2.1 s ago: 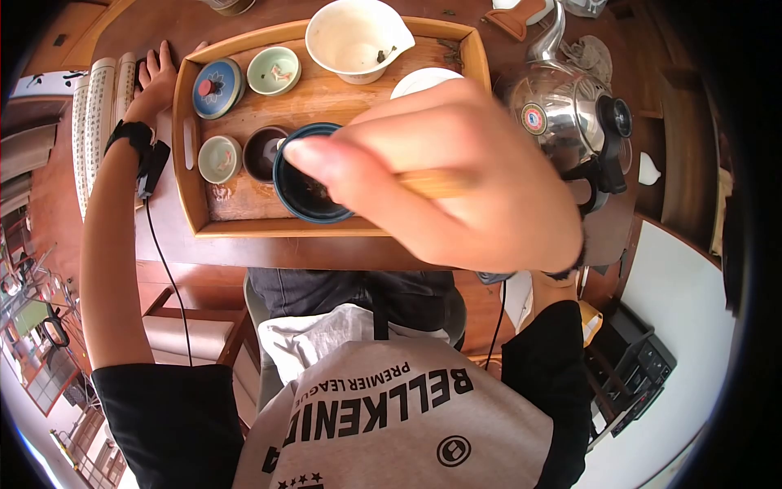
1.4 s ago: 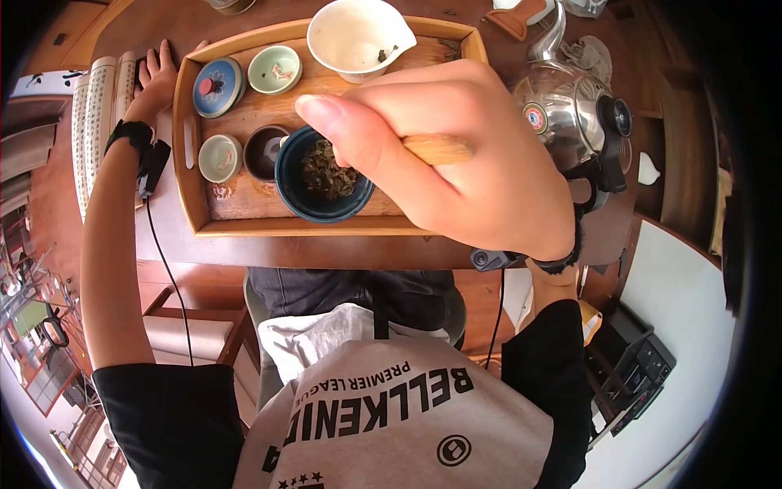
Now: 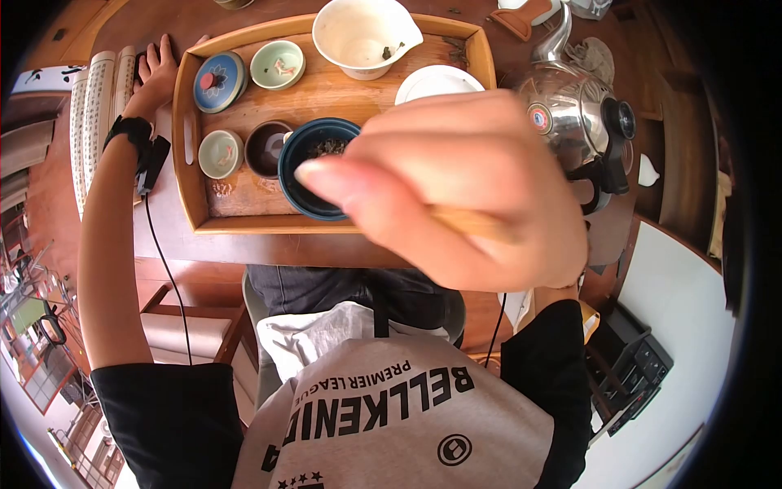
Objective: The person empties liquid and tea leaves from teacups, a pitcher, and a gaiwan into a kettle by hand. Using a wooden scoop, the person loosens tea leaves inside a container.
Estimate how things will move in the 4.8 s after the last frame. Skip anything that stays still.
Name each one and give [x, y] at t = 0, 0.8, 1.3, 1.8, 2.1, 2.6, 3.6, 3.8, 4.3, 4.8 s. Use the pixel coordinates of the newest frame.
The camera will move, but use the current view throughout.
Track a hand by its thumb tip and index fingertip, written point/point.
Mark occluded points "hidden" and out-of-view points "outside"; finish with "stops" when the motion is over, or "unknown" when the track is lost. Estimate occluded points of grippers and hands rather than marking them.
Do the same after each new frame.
wooden tea scoop: [442, 216] [420, 158] [439, 204] [417, 191] [441, 187] [454, 147] [398, 92] [388, 108] [449, 158] [398, 103]
right hand: [339, 188]/[362, 188] [340, 130]/[347, 136] [333, 172]/[359, 179] [334, 162]/[355, 164] [358, 149]/[371, 152] [394, 105]/[393, 119] [372, 31]/[380, 106] [340, 48]/[367, 125] [356, 111]/[379, 134] [343, 47]/[379, 118]

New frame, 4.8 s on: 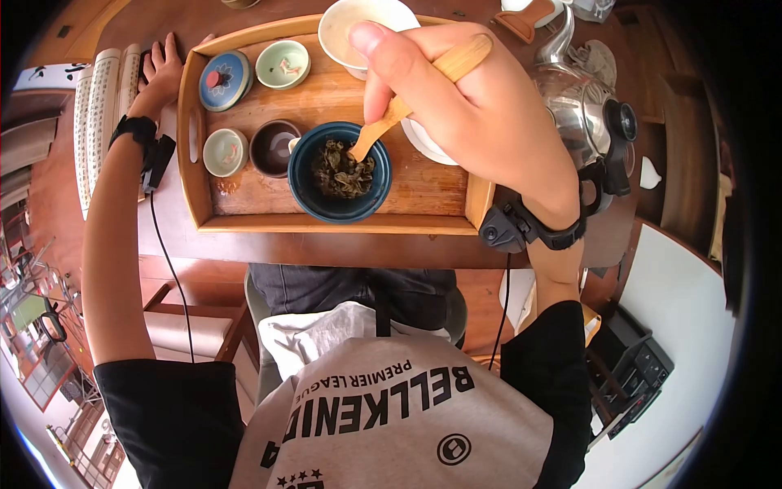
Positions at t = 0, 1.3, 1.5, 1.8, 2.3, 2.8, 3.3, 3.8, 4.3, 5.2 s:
wooden tea scoop: [404, 103] [443, 163] [432, 117] [408, 105] [412, 121] [444, 155] [432, 161] [460, 190] [441, 148] [457, 188]
right hand: [352, 46]/[386, 118] [361, 110]/[394, 144] [349, 95]/[391, 131] [367, 42]/[387, 110] [358, 56]/[387, 139] [365, 134]/[354, 138] [353, 139]/[350, 140] [386, 154]/[362, 146] [363, 123]/[337, 114] [384, 147]/[368, 162]

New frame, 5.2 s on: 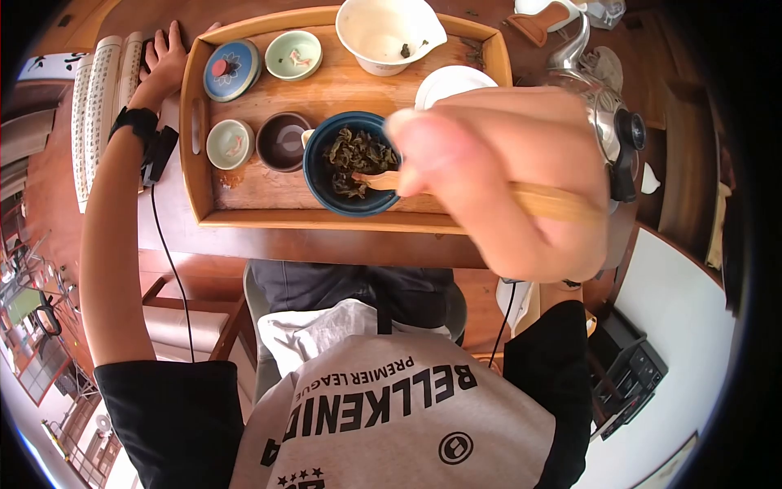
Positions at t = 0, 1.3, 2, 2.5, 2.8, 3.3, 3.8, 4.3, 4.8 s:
wooden tea scoop: [495, 196] [473, 155] [452, 166] [480, 155] [457, 131] [487, 143] [451, 148] [483, 148] [439, 195]
right hand: [425, 148]/[401, 162] [414, 118]/[406, 110] [375, 136]/[368, 126] [401, 113]/[385, 103] [377, 96]/[360, 99] [447, 97]/[414, 96] [368, 119]/[373, 110] [425, 95]/[423, 107] [359, 146]/[369, 144]

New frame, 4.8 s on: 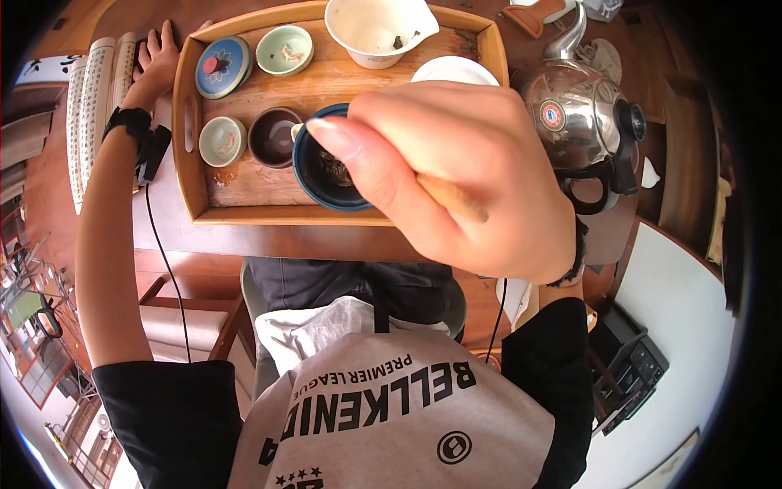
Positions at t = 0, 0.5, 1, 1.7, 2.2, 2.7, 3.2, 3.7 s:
wooden tea scoop: [430, 187] [448, 151] [464, 181] [442, 183] [443, 161] [436, 169] [375, 201] [382, 211]
right hand: [344, 138]/[356, 136] [362, 118]/[362, 107] [397, 135]/[391, 131] [450, 140]/[437, 143] [356, 137]/[355, 125] [361, 155]/[377, 144] [365, 204]/[340, 177] [363, 212]/[338, 175]

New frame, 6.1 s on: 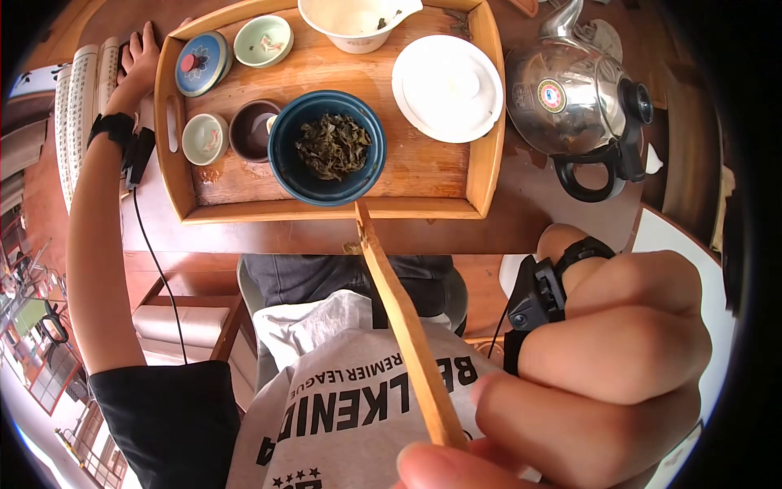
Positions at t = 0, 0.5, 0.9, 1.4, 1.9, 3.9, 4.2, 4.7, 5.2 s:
wooden tea scoop: hidden hidden hidden [365, 102] hidden [400, 124] [418, 99] [401, 145] [400, 125]

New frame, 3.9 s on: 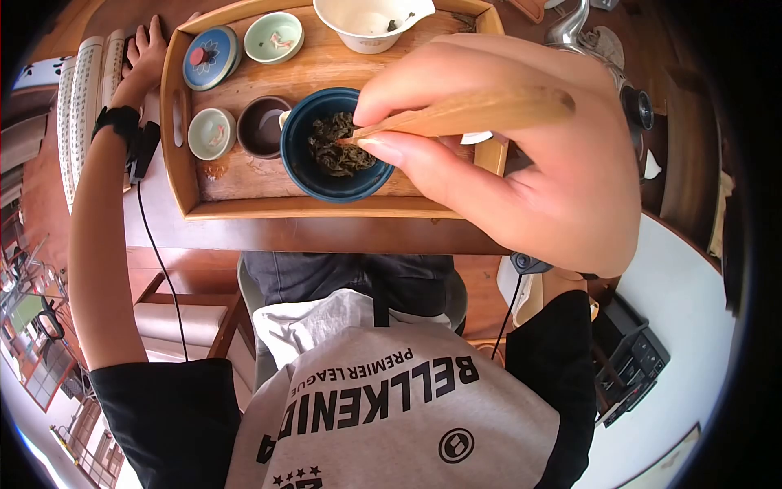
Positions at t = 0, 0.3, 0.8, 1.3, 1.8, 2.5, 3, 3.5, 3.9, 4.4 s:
wooden tea scoop: [422, 121] [440, 99] [420, 142] [425, 122] [422, 129] [398, 140] stops
right hand: [399, 126]/[387, 106] [406, 129]/[404, 113] [377, 149]/[373, 135] [360, 149]/[363, 133] [361, 146]/[370, 135] [351, 158]/[356, 146] stops

